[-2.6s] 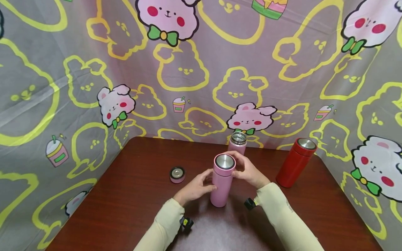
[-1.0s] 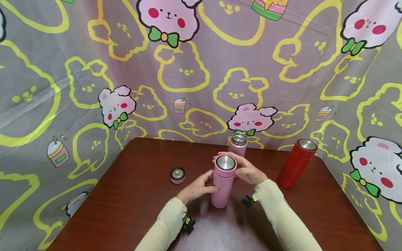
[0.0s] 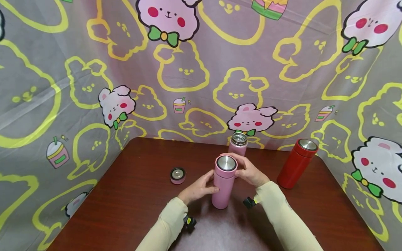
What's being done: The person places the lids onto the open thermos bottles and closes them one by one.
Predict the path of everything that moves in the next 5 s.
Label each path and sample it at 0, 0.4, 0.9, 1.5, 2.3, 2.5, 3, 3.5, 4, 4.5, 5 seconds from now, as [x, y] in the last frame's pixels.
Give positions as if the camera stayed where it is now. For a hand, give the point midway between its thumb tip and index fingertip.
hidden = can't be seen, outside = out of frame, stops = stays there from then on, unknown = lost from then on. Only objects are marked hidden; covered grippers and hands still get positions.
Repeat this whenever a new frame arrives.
pink thermos bottle: [222, 191] [222, 191] [222, 191] [222, 191] [222, 191] [223, 191] [223, 191] [223, 192] [224, 192] [224, 192] [215, 179]
pink lid with steel top: [226, 166] [226, 166] [227, 166] [226, 166] [227, 166] [227, 166] [227, 167] [227, 167] [228, 167] [228, 167] [217, 155]
left hand: [222, 180] [222, 180] [222, 180] [222, 181] [222, 181] [223, 180] [223, 181] [223, 182] [224, 183] [228, 184] [219, 172]
right hand: [227, 164] [227, 164] [227, 166] [227, 161] [226, 163] [226, 164] [227, 166] [228, 167] [229, 167] [230, 168] [237, 177]

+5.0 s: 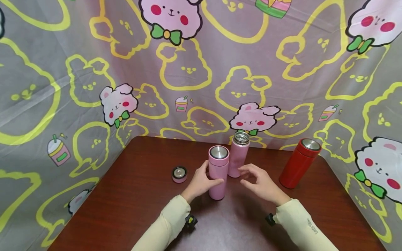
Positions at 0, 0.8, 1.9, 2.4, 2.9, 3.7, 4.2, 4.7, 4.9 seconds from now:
pink thermos bottle: [217, 178] [207, 154] [195, 144] stops
pink lid with steel top: [219, 155] [208, 135] [194, 126] stops
left hand: [220, 171] [209, 150] [195, 140] [193, 142] [187, 158] [185, 172] [183, 173] [185, 176] [186, 176]
right hand: [239, 177] [243, 192] [242, 193] [244, 188] [245, 164] [238, 153] [237, 153] [237, 154] [236, 157]

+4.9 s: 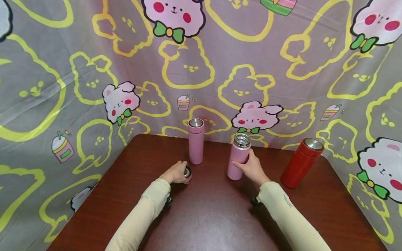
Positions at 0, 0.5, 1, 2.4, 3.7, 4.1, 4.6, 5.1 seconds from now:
pink thermos bottle: [239, 158] [237, 165] [235, 174] [229, 181] stops
pink lid with steel top: [187, 172] [197, 172] [203, 169] [206, 155] [205, 151] [202, 150] [203, 149] [208, 149]
left hand: [188, 175] [198, 174] [204, 170] [209, 153] [206, 151] [205, 149] [204, 150] [210, 151]
right hand: [237, 156] [235, 163] [233, 171] [227, 180] [229, 179] [231, 179] [233, 179] [230, 182]

